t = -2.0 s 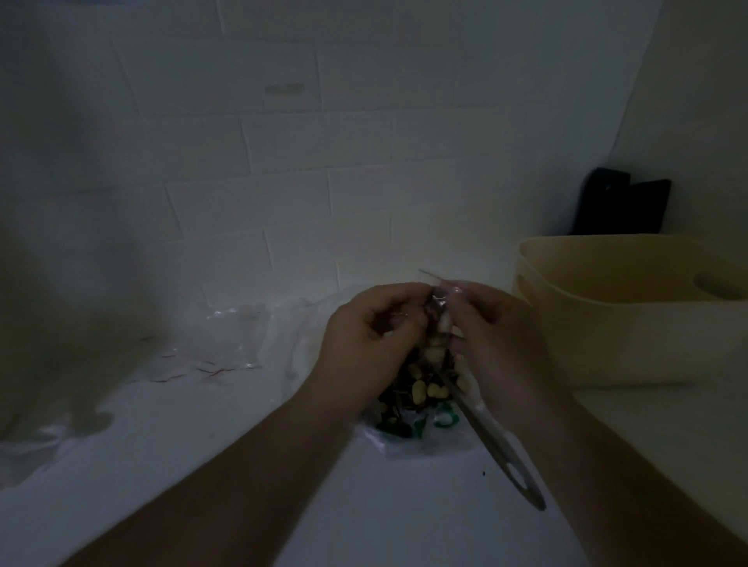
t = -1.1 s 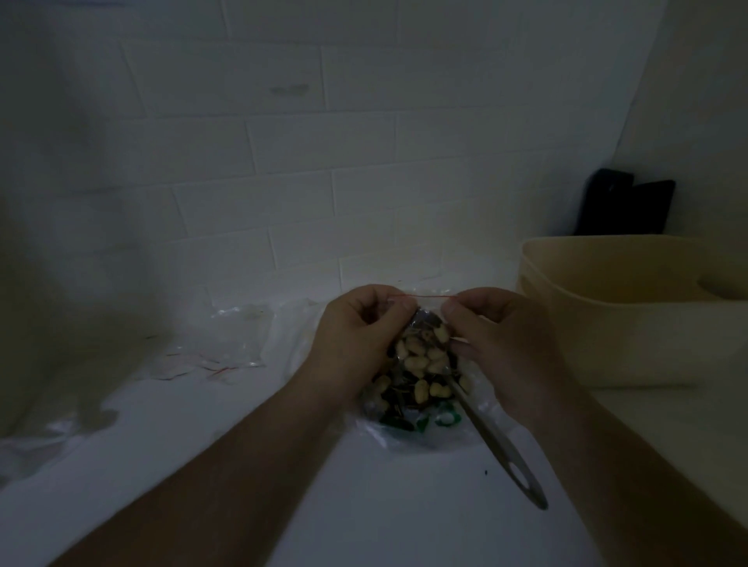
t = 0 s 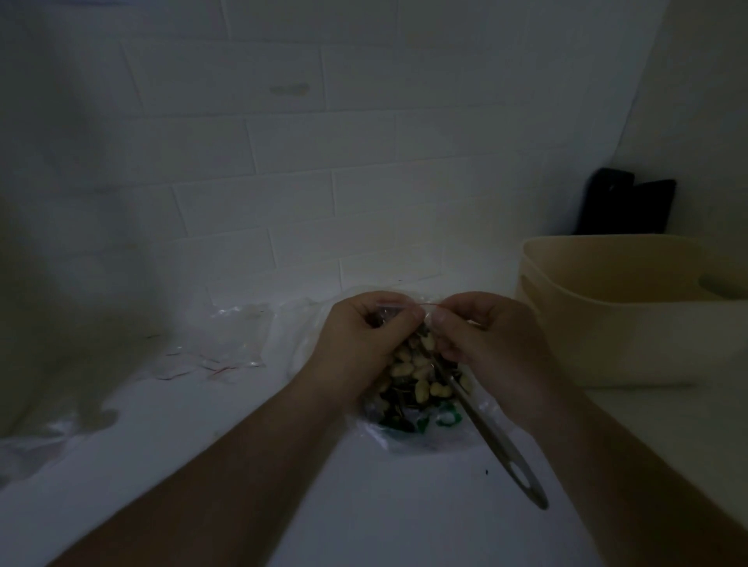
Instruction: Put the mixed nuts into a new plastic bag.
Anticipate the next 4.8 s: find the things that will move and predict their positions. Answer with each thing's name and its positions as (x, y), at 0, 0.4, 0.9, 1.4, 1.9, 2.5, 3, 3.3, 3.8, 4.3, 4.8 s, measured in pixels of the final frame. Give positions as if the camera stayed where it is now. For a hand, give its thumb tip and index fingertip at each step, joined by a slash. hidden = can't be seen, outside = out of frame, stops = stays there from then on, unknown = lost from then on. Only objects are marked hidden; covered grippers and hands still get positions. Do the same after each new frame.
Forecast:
small clear zip bag of nuts: (415, 343) (416, 345) (418, 344) (419, 346) (418, 345) (430, 340) (428, 345) (431, 337) (423, 337) (429, 351) (431, 353)
left hand: (415, 311)/(419, 314) (417, 313)/(421, 318) (418, 315)/(424, 319) (418, 315)/(425, 317) (416, 311)/(423, 319) (413, 308)/(420, 314) (416, 314)/(425, 320) (413, 306)/(419, 313) (404, 300)/(414, 319) (415, 314)/(422, 327) (417, 313)/(424, 322)
right hand: (434, 309)/(434, 312) (436, 312)/(436, 321) (435, 309)/(432, 311) (435, 311)/(432, 316) (429, 312)/(429, 315) (448, 311)/(452, 315) (436, 309)/(436, 313) (441, 306)/(445, 312) (437, 309)/(435, 302) (429, 315)/(429, 319) (431, 319)/(431, 324)

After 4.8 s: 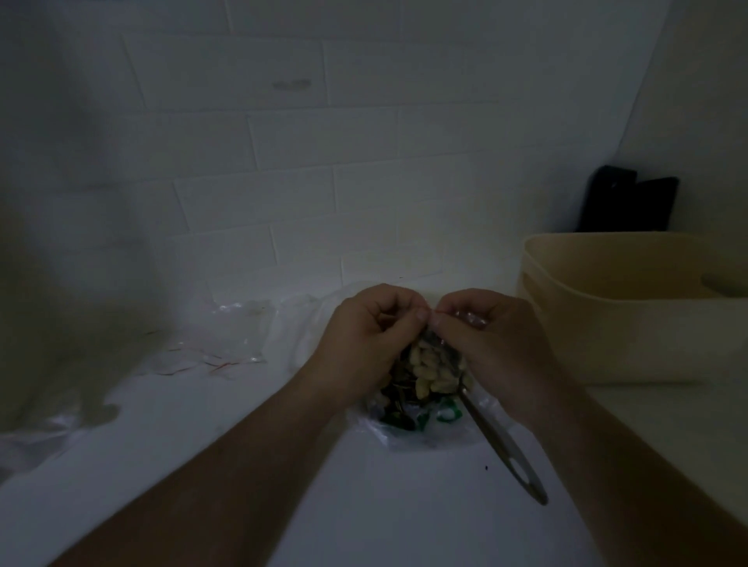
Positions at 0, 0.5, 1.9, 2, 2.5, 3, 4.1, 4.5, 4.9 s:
small clear zip bag of nuts: (432, 350) (428, 338) (417, 337) (417, 337) (427, 346) (421, 341) (418, 337) (424, 331) (417, 337)
left hand: (418, 310)/(425, 319) (413, 300)/(420, 309) (411, 306)/(413, 310) (412, 307)/(415, 312) (420, 312)/(425, 318) (413, 308)/(419, 317) (409, 305)/(411, 307) (403, 299)/(406, 309) (408, 299)/(416, 301)
right hand: (433, 316)/(432, 320) (438, 307)/(434, 310) (437, 307)/(438, 312) (436, 307)/(439, 313) (434, 309)/(432, 314) (432, 307)/(435, 313) (445, 307)/(446, 311) (450, 302)/(454, 312) (436, 306)/(432, 315)

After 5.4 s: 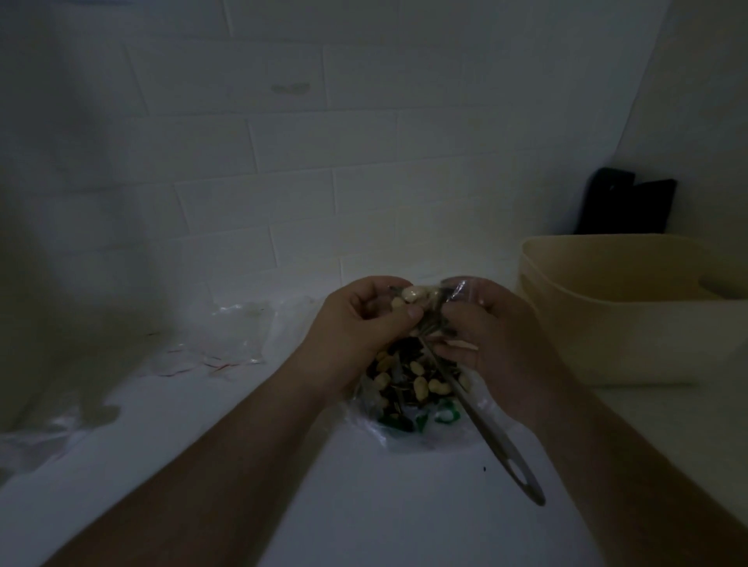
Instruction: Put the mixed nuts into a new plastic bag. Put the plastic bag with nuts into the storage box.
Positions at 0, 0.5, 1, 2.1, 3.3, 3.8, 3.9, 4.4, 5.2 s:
small clear zip bag of nuts: (428, 306) (421, 314) (430, 312) (650, 276) (601, 341) hidden hidden hidden hidden
large green-printed plastic bag of mixed nuts: (414, 389) (414, 389) (414, 389) (414, 389) (414, 389) (414, 389) (414, 389) (434, 361) (454, 347)
long metal spoon: (473, 415) (473, 415) (473, 415) (473, 415) (473, 415) (473, 415) (473, 415) (473, 415) (491, 262)
beige plastic storage box: (632, 306) (632, 306) (632, 306) (671, 300) (715, 324) (668, 294) (651, 291) (635, 298) (635, 298)
left hand: (418, 313)/(412, 295) (419, 299)/(411, 306) (423, 313)/(428, 307) (565, 263)/(574, 238) (594, 293)/(636, 245) (568, 247)/(565, 230) (555, 244)/(534, 231) (440, 444)/(420, 413) (407, 271)/(418, 262)
right hand: (444, 307)/(436, 296) (426, 314)/(427, 305) (436, 307)/(423, 305) (644, 262)/(665, 271) (603, 303)/(591, 308) (613, 309)/(620, 348) (606, 309)/(594, 334) (505, 343)/(504, 351) (505, 285)/(552, 292)

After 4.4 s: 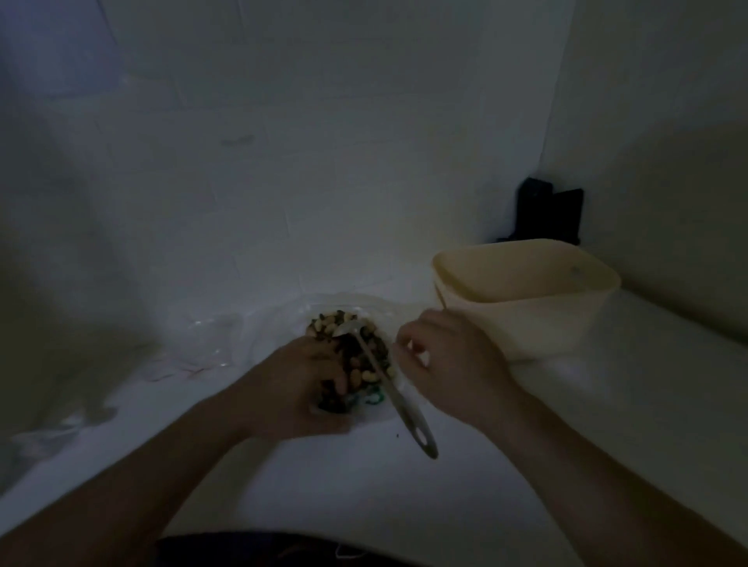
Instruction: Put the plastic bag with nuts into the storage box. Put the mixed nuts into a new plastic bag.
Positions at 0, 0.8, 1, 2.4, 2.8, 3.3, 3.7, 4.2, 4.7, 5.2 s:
small clear zip bag: hidden hidden hidden (200, 342) (200, 342) (233, 330) (297, 283) (345, 303) (341, 335) (328, 331)
large green-printed plastic bag of mixed nuts: (348, 360) (349, 351) (354, 377) (344, 361) (339, 357) (315, 358) (324, 354) (327, 366) stops
long metal spoon: (388, 387) (383, 285) (394, 317) (369, 343) (339, 324) stops
left hand: (353, 421)/(342, 399) (316, 297)/(330, 288) (332, 372)/(347, 381) (345, 379)/(313, 347) (350, 380)/(318, 331) (246, 347)/(252, 336) (277, 281)/(274, 284) (359, 321)/(360, 319) (365, 365)/(355, 316) (349, 351)/(344, 316)
right hand: (396, 344)/(401, 349) (398, 300)/(430, 304) (414, 337)/(439, 347) (386, 360)/(403, 365) (342, 370)/(359, 323) (327, 341)/(339, 317) (352, 324)/(352, 314) (360, 307)/(357, 312) (359, 323)/(342, 323) (370, 320)/(358, 318)

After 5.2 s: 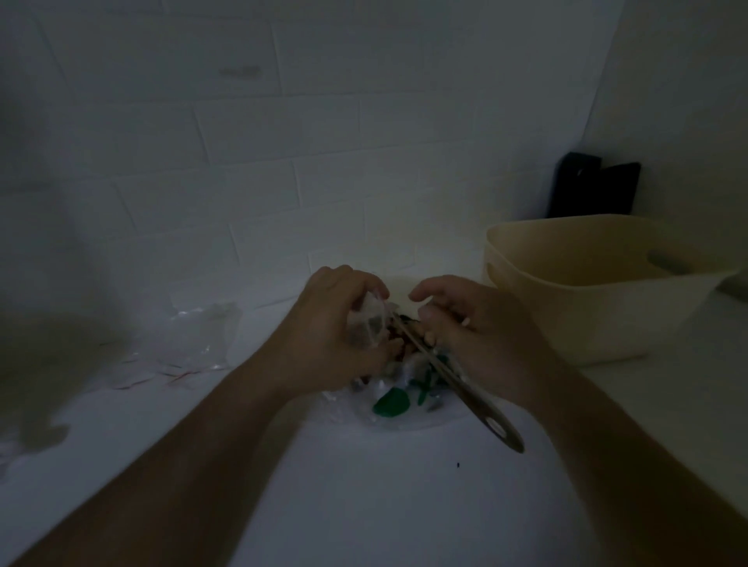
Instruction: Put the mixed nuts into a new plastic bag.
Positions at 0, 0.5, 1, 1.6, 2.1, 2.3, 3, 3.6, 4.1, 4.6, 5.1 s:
small clear zip bag: (372, 319) (347, 323) (350, 326) (354, 323) (352, 327) (346, 333) (351, 333) (339, 319) (370, 328) stops
long metal spoon: (450, 380) (436, 368) (434, 377) (417, 343) (447, 292) (455, 288) (442, 303) (471, 291) (501, 268) (495, 274) (495, 275)
left hand: (392, 347)/(384, 302) (369, 348)/(365, 314) (362, 357)/(368, 321) (361, 353)/(380, 322) (363, 346)/(368, 302) (365, 361)/(366, 317) (373, 348)/(359, 322) (355, 341)/(358, 297) (396, 350)/(379, 299) (408, 341)/(369, 309) (361, 311)/(367, 311)
right hand: (423, 305)/(410, 302) (446, 379)/(431, 384) (446, 384)/(427, 390) (417, 378)/(407, 382) (444, 287)/(433, 282) (457, 284)/(443, 284) (429, 294)/(426, 335) (467, 269)/(450, 302) (501, 241)/(479, 277) (486, 252)/(467, 285) (487, 254)/(470, 284)

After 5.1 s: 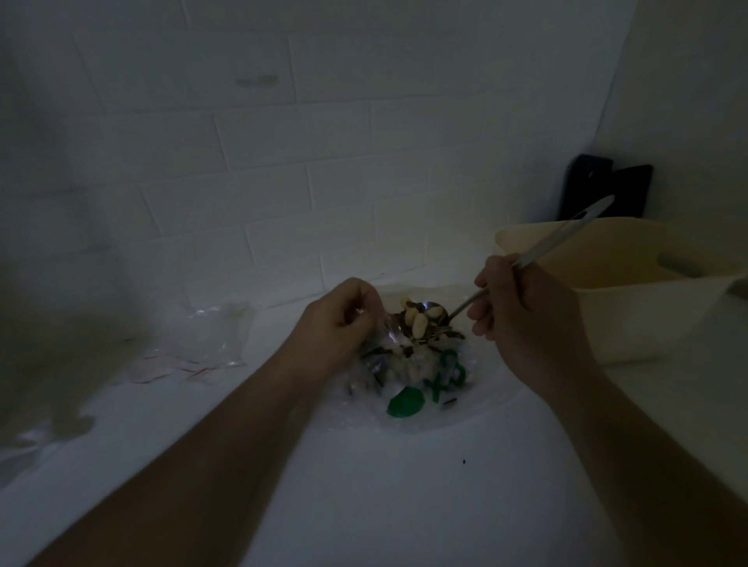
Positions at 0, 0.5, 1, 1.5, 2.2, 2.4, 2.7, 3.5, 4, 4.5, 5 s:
small clear zip bag: (380, 329) (379, 332) (378, 332) (381, 325) (375, 320) (373, 314) (377, 321) (387, 330) (388, 326) (391, 327) (374, 298)
long metal spoon: (503, 277) (502, 277) (502, 277) (501, 278) (505, 271) (504, 273) (507, 270) (466, 285) (461, 283) (465, 283) (467, 294)
left hand: (372, 311)/(377, 311) (372, 320)/(388, 328) (374, 316)/(387, 320) (370, 308)/(378, 317) (406, 336)/(388, 297) (399, 332)/(390, 296) (400, 345)/(388, 303) (433, 351)/(404, 316) (430, 347)/(401, 305) (422, 343)/(386, 283) (400, 293)/(376, 276)
right hand: (495, 257)/(478, 285) (495, 257)/(479, 286) (497, 256)/(479, 285) (494, 257)/(478, 286) (497, 253)/(479, 281) (498, 255)/(481, 282) (501, 252)/(482, 280) (448, 282)/(441, 289) (441, 281)/(442, 294) (445, 280)/(442, 301) (456, 292)/(450, 304)

